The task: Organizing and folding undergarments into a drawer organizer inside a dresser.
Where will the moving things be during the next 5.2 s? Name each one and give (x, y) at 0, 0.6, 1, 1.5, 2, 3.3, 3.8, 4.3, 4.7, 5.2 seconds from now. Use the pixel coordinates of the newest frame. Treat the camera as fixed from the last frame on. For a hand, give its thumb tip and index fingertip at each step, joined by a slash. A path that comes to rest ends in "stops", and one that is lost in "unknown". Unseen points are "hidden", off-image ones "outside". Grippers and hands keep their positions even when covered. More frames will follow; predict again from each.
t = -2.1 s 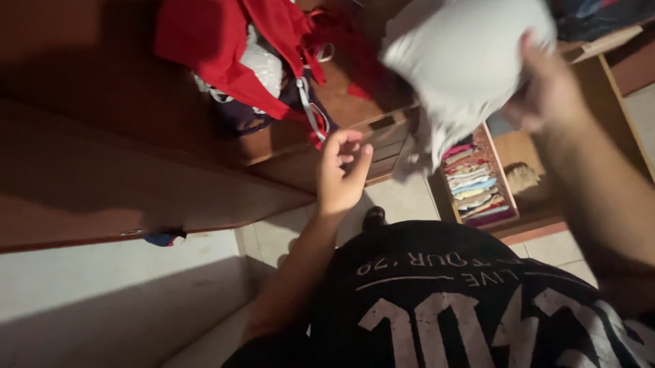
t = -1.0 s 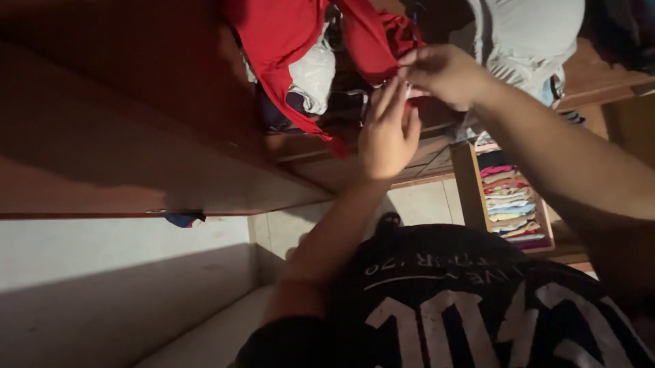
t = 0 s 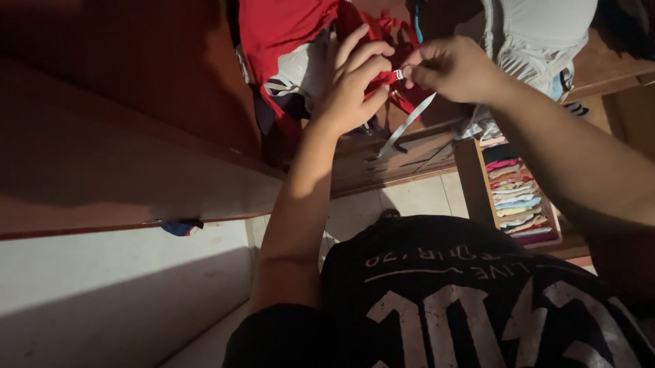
red bra: (302, 33) (303, 37) (299, 35) (304, 34) (301, 35) hidden (447, 41) outside (623, 126) (463, 183)
left hand: (386, 85)/(386, 76) (398, 81)/(390, 80) (395, 87)/(389, 82) (392, 90)/(389, 87) (390, 96)/(384, 94) unknown
right hand: (411, 75)/(407, 77) (413, 82)/(403, 75) (401, 77)/(400, 77) (404, 82)/(400, 81) (399, 89)/(397, 84) unknown

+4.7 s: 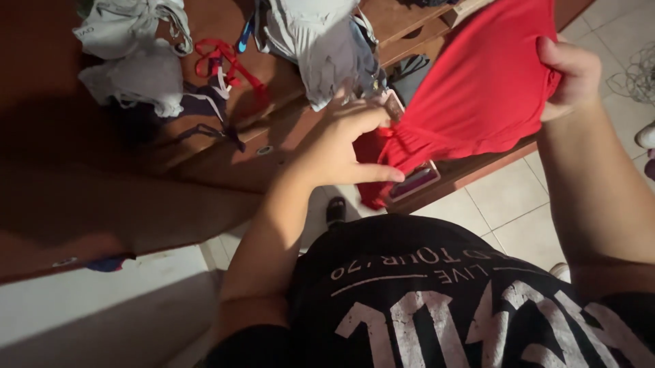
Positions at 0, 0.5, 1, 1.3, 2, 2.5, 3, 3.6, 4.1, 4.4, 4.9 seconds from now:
red bra: (481, 97) (393, 180) (376, 177) (320, 186) (321, 214) (328, 225) (355, 183) (412, 192) (471, 223) (475, 229) (470, 242)
red bra strap: (251, 84) (251, 84) (251, 84) (251, 84) (250, 102) (321, 8) (342, 76) (608, 155) (615, 222) (612, 208) (584, 205)
left hand: (403, 175)/(393, 138) (381, 167)/(381, 151) (338, 203)/(340, 190) (283, 198)/(281, 183) (296, 205)/(307, 214) (297, 251)/(328, 211) (362, 145)/(337, 72) (432, 153)/(432, 163) (489, 214)/(497, 216) (487, 227)/(499, 237) (479, 225)/(485, 232)
right hand: (545, 52)/(519, 42) (424, 132)/(401, 117) (364, 129)/(340, 119) (314, 143)/(310, 134) (301, 83)/(306, 77) outside (425, 111)/(399, 108) (639, 209)/(613, 199) (578, 250)/(573, 242) (534, 238)/(522, 246) (516, 225)/(503, 237)

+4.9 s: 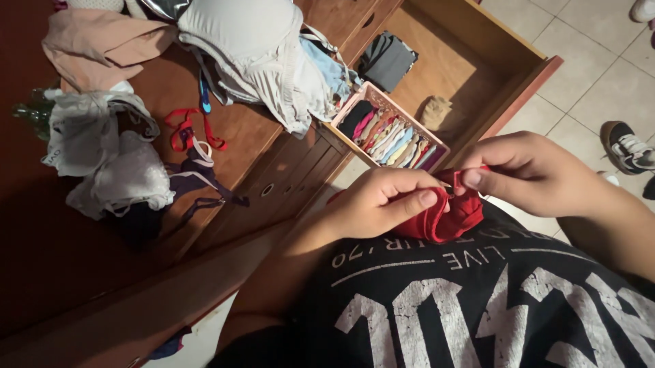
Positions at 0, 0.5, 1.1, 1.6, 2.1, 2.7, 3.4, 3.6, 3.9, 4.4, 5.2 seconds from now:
red bra: (435, 217) (420, 221) (412, 221) (406, 222) (425, 226) (462, 222) (457, 219) (459, 220) (459, 223) (472, 221) (473, 224)
red bra strap: (461, 182) (438, 190) (420, 188) (429, 189) (493, 188) (545, 192) (539, 186) (540, 187) (561, 187) (591, 192) (586, 190)
left hand: (432, 200)/(443, 203) (435, 216)/(424, 216) (424, 215)/(413, 219) (423, 220)/(418, 219) (443, 224)/(435, 224) (472, 220)/(460, 217) (474, 208)/(479, 211) (474, 211)/(477, 213) (480, 213)/(477, 220) (489, 211)/(483, 219) (493, 218)/(483, 210)
right hand: (472, 182)/(466, 197) (451, 203)/(457, 209) (445, 205)/(447, 209) (445, 216)/(449, 220) (457, 217)/(467, 223) (486, 206)/(477, 204) (511, 217)/(516, 202) (504, 218)/(513, 203) (494, 211)/(510, 201) (507, 203)/(548, 210) (509, 215)/(548, 211)

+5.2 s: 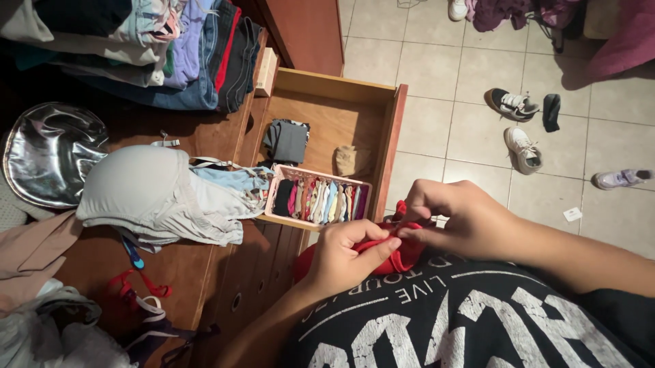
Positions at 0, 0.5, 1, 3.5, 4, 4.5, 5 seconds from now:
red bra: (383, 256) (384, 259) (386, 258) (399, 270) (306, 310) (231, 332) (225, 351)
red bra strap: (404, 218) (401, 218) (404, 232) hidden hidden hidden hidden
left hand: (395, 242)/(387, 238) (398, 254)/(388, 252) (396, 243)/(398, 238) (398, 288)/(392, 277) (339, 303)/(334, 293) (254, 328)/(258, 307) (236, 367)/(233, 349)
right hand: (405, 234)/(427, 219) (397, 242)/(431, 238) (405, 237)/(405, 228) unknown

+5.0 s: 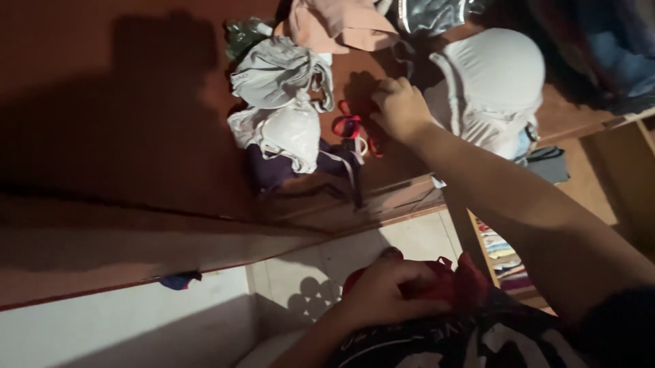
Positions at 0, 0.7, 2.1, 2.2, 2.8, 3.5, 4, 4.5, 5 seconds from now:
red bra: (430, 286) (484, 282) outside (578, 360) outside outside outside outside outside
red bra strap: (353, 128) (510, 187) outside outside outside outside outside outside outside
left hand: (437, 312)/(430, 290) (489, 257)/(470, 216) outside/(581, 345) (535, 337)/(557, 318) (610, 340)/(586, 330) (624, 313)/(637, 297) outside outside outside
right hand: (378, 116)/(375, 101) (524, 164)/(524, 160) outside outside outside outside outside outside outside

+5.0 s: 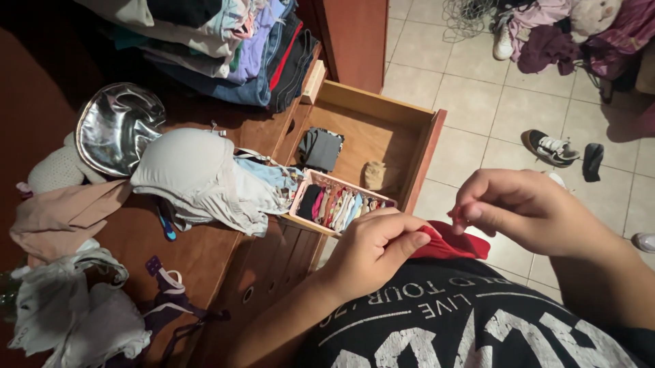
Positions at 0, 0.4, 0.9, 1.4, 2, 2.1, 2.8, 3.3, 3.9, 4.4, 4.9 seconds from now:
red bra: (445, 243) (442, 241) (430, 231) (429, 232) (416, 222) (394, 200) (429, 180) (395, 168) (364, 188) (332, 179) (330, 196)
red bra strap: (460, 223) (442, 234) hidden hidden (423, 169) hidden hidden hidden hidden hidden hidden
left hand: (425, 239)/(429, 236) (434, 257)/(433, 249) (437, 268)/(429, 261) (436, 266)/(432, 257) (402, 199)/(399, 211) (365, 162)/(372, 161) (377, 159)/(401, 117) (373, 184)/(382, 149) (318, 224)/(342, 167) (305, 188)/(284, 171) (269, 198)/(289, 189)
right hand: (470, 212)/(465, 218) (467, 245)/(450, 232) (473, 270)/(447, 257) (473, 273)/(455, 260) (439, 164)/(433, 118) (454, 180)/(430, 141) (459, 163)/(441, 155) (401, 146)/(392, 132) (365, 132)/(352, 133) (332, 131)/(334, 148) (336, 145)/(334, 167)

